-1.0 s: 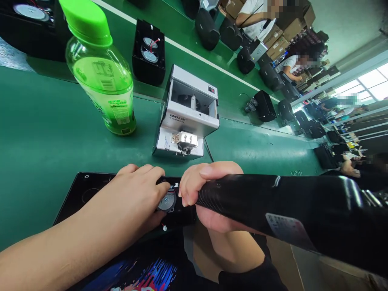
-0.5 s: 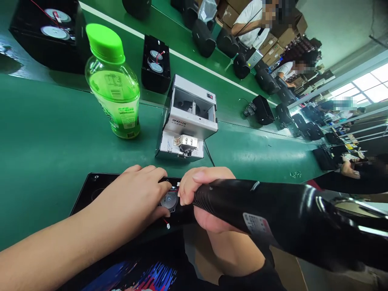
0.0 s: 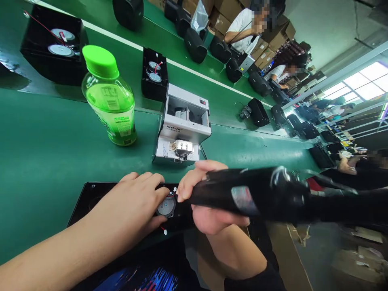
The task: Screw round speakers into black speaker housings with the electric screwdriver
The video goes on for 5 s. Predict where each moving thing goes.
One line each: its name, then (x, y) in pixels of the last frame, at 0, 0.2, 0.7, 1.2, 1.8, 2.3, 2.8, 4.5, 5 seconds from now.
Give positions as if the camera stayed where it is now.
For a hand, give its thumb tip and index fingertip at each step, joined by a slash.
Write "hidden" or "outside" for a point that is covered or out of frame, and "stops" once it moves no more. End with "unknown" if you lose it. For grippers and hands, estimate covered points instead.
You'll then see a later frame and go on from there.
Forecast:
black electric screwdriver: (249, 194) (302, 161) (285, 102) (257, 222) (245, 220) (220, 264) (230, 270) (175, 183) (193, 177)
left hand: (155, 214)/(162, 203) (156, 214)/(163, 202) (155, 217)/(167, 200) (155, 211)/(163, 201) (159, 211)/(163, 202) (159, 214)/(163, 203) (159, 210)/(167, 204) (146, 240)/(161, 228) (150, 224)/(155, 222)

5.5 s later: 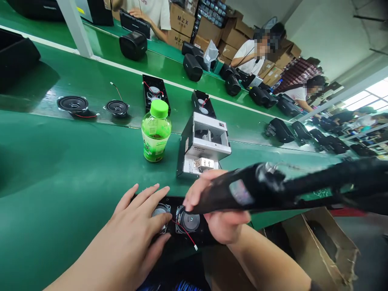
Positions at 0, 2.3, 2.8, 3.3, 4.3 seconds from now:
black electric screwdriver: (242, 190) hidden outside (284, 225) (253, 179)
left hand: (160, 223)/(170, 220) (161, 246)/(170, 222) (162, 245)/(169, 222) (151, 223)/(166, 211) (149, 220)/(160, 211)

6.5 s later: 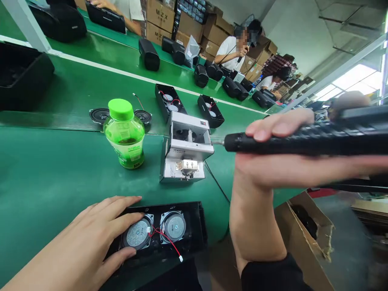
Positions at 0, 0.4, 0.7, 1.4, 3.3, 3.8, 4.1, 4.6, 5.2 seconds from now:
black electric screwdriver: (247, 152) (267, 139) (258, 130) (228, 187) (192, 190) (269, 143) (261, 150) (214, 274) (187, 265)
left hand: (125, 237)/(137, 218) (127, 239)/(138, 216) (131, 240)/(139, 221) (129, 236)/(143, 221) (131, 243)/(145, 224) (127, 238)/(142, 221) (129, 239)/(143, 222) (132, 243)/(146, 223) (131, 246)/(144, 229)

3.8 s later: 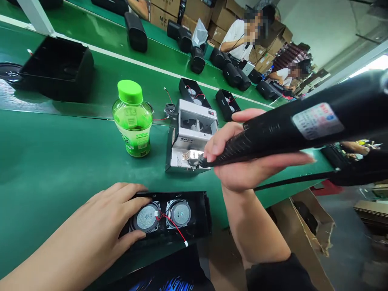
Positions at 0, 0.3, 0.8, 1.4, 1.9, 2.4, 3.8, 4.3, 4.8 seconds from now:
black electric screwdriver: (294, 125) (283, 134) (230, 252) (202, 243) outside hidden (130, 169) (143, 169) (153, 169)
left hand: (135, 221)/(149, 207) (136, 222)/(150, 208) (139, 226)/(153, 208) (139, 229)/(151, 214) (140, 228)/(151, 213) (137, 226)/(152, 209) (142, 256)/(127, 182) (142, 254)/(130, 182) (140, 251)/(129, 183)

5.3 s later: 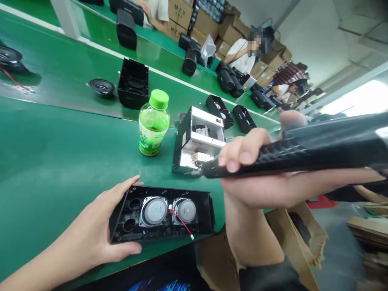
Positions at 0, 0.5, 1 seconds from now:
black electric screwdriver: (303, 150) (288, 129) hidden
left hand: (135, 237)/(132, 180) (135, 240)/(132, 179) (148, 244)/(137, 175)
right hand: (355, 132)/(271, 115) (300, 129)/(243, 121) unknown

